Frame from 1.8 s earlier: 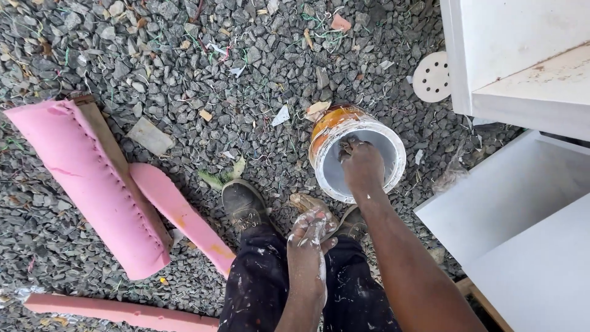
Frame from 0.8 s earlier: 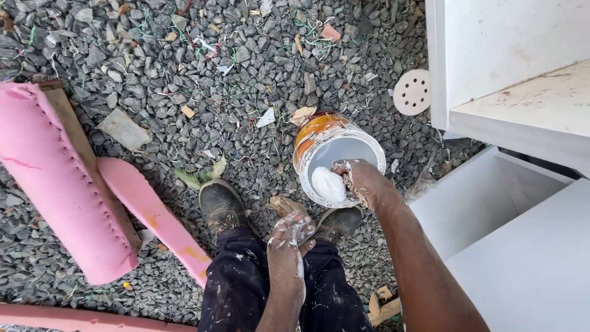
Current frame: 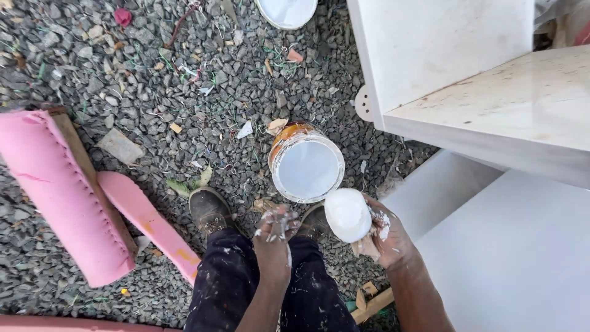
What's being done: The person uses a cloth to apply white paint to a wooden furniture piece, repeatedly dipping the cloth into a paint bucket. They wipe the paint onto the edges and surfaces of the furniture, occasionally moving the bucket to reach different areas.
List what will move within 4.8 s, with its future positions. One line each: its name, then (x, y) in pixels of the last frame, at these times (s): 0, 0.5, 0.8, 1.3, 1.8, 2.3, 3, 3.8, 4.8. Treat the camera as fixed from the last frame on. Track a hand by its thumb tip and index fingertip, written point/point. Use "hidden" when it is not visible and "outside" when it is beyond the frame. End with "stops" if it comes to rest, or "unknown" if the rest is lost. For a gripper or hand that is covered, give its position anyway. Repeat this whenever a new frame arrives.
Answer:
paint-soaked cloth wad: (350, 218) outside outside outside outside outside outside outside (571, 291)
left hand: (281, 215)/(287, 210) (360, 280)/(366, 263) (461, 247)/(471, 222) (478, 192)/(467, 188) (585, 159)/(557, 161) unknown
right hand: (368, 206)/(350, 197) outside outside outside outside outside outside outside (585, 279)/(585, 269)

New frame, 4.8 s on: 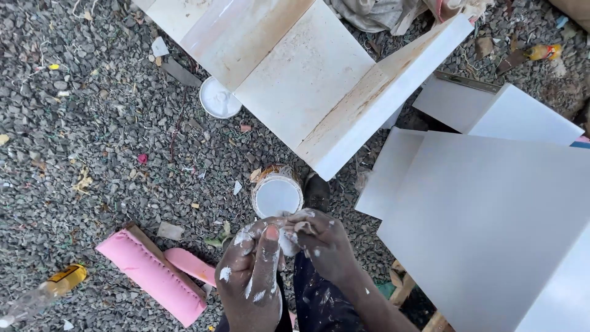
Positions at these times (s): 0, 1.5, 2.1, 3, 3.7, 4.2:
paint-soaked cloth wad: (291, 234) (435, 62) (393, 79) (281, 238) (282, 248) (270, 213)
left hand: (271, 232)/(283, 234) (372, 103)/(374, 109) (308, 140)/(322, 151) (190, 285)/(209, 272) (227, 274)/(236, 267) (216, 231)/(222, 229)
right hand: (301, 227)/(295, 225) (437, 82)/(443, 62) (404, 73)/(392, 74) (295, 236)/(283, 229) (288, 252)/(286, 249) (275, 227)/(271, 222)

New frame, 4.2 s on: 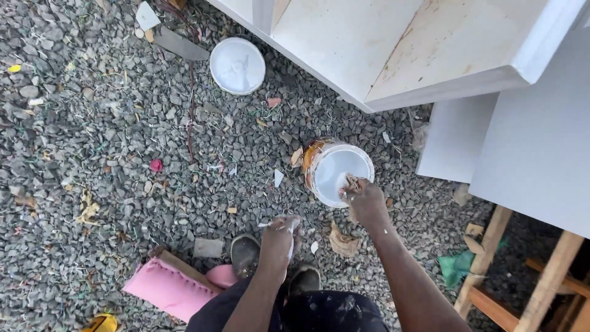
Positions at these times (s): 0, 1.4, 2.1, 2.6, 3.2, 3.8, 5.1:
paint-soaked cloth wad: (348, 187) (332, 180) (351, 175) (345, 168) (310, 163) (333, 170) (350, 148)
orange bucket of white paint: (339, 174) (336, 177) (338, 176) (337, 176) (285, 163) (275, 174) (275, 174)
left hand: (299, 221)/(304, 218) (307, 151)/(305, 156) (337, 159)/(310, 171) (319, 158)/(307, 167) (274, 131)/(265, 133) (287, 145)/(291, 142) (340, 158)/(335, 151)
right hand: (359, 203)/(351, 200) (334, 173)/(335, 180) (363, 175)/(356, 175) (353, 171)/(349, 167) (322, 165)/(317, 163) (338, 168)/(321, 158) (368, 144)/(364, 139)

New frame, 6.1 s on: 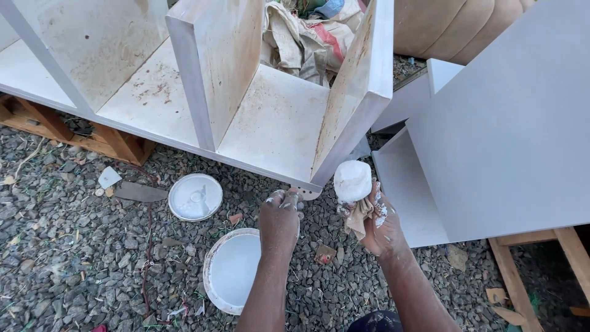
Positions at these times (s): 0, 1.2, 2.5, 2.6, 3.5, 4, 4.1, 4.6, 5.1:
paint-soaked cloth wad: (354, 187) (391, 107) (357, 139) (326, 177) (312, 193) (307, 206) (304, 212) (235, 256) (229, 261)
left hand: (295, 193)/(304, 199) (299, 190)/(307, 195) (293, 177)/(302, 187) (290, 178)/(298, 187) (285, 194)/(294, 197) (270, 196)/(278, 198) (254, 196)/(262, 197) (180, 204)/(184, 217) (171, 197)/(179, 206)
right hand: (357, 192)/(346, 177) (388, 129)/(389, 127) (347, 150)/(354, 143) (324, 190)/(327, 185) (312, 201)/(315, 200) (311, 212)/(312, 210) (309, 216)/(310, 215) (237, 255)/(242, 250) (238, 261)/(240, 258)

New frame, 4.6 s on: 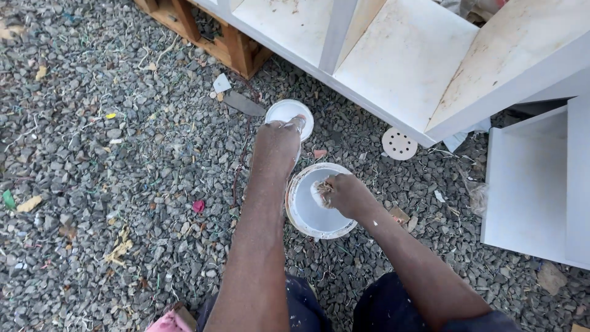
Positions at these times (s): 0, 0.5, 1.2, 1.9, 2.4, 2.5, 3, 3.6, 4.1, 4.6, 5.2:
paint-soaked cloth wad: (322, 193) (310, 196) (312, 216) (333, 209) (338, 191) (343, 189) (322, 168) (305, 122) (333, 96) (325, 51) outside
orange bucket of white paint: (322, 201) (322, 201) (322, 201) (324, 202) (323, 202) (317, 194) (266, 138) (233, 142) stops
left hand: (301, 128)/(298, 142) (303, 116)/(301, 129) (299, 105)/(296, 116) (287, 214)/(287, 203) (290, 218)/(290, 214) (279, 215)/(279, 204) (226, 170)/(227, 154) (231, 118)/(217, 122) (253, 66)/(262, 71) (262, 60)/(274, 65) (272, 59)/(284, 65)
right hand: (325, 193)/(329, 189) (319, 199)/(321, 197) (316, 195)/(318, 207) (331, 189)/(324, 197) (324, 166)/(315, 172) (339, 171)/(332, 180) (335, 172)/(324, 162) (319, 117)/(302, 116) (337, 98)/(338, 88) (326, 70)/(328, 62) outside

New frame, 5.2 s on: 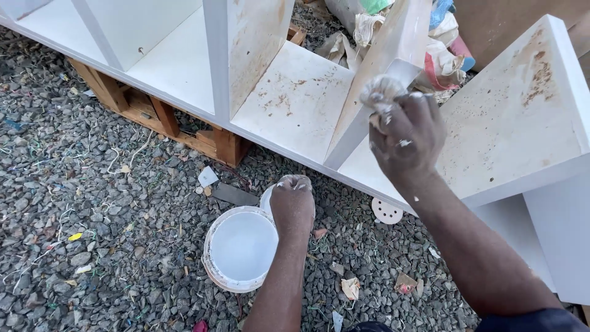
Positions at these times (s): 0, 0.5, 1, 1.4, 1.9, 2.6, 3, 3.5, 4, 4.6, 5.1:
paint-soaked cloth wad: (382, 95) (409, 71) (331, 176) (373, 200) (367, 197) (385, 203) (423, 217) (391, 212) (261, 157) (255, 207) (250, 247)
left hand: (307, 186)/(311, 183) (309, 184)/(316, 187) (311, 186)/(313, 182) (313, 191)/(314, 186) (334, 199)/(331, 199) (356, 200)/(348, 202) (354, 200)/(346, 204) (330, 206)/(323, 213) (239, 188)/(244, 187) (173, 192)/(185, 182) (165, 182)/(165, 177)
right hand: (371, 122)/(377, 120) (405, 92)/(414, 84) (327, 189)/(330, 188) (363, 211)/(373, 204) (358, 205)/(365, 203) (377, 214)/(395, 209) (418, 225)/(425, 223) (396, 217)/(402, 215) (270, 163)/(280, 159) (243, 237)/(246, 237) (246, 242)/(248, 249)

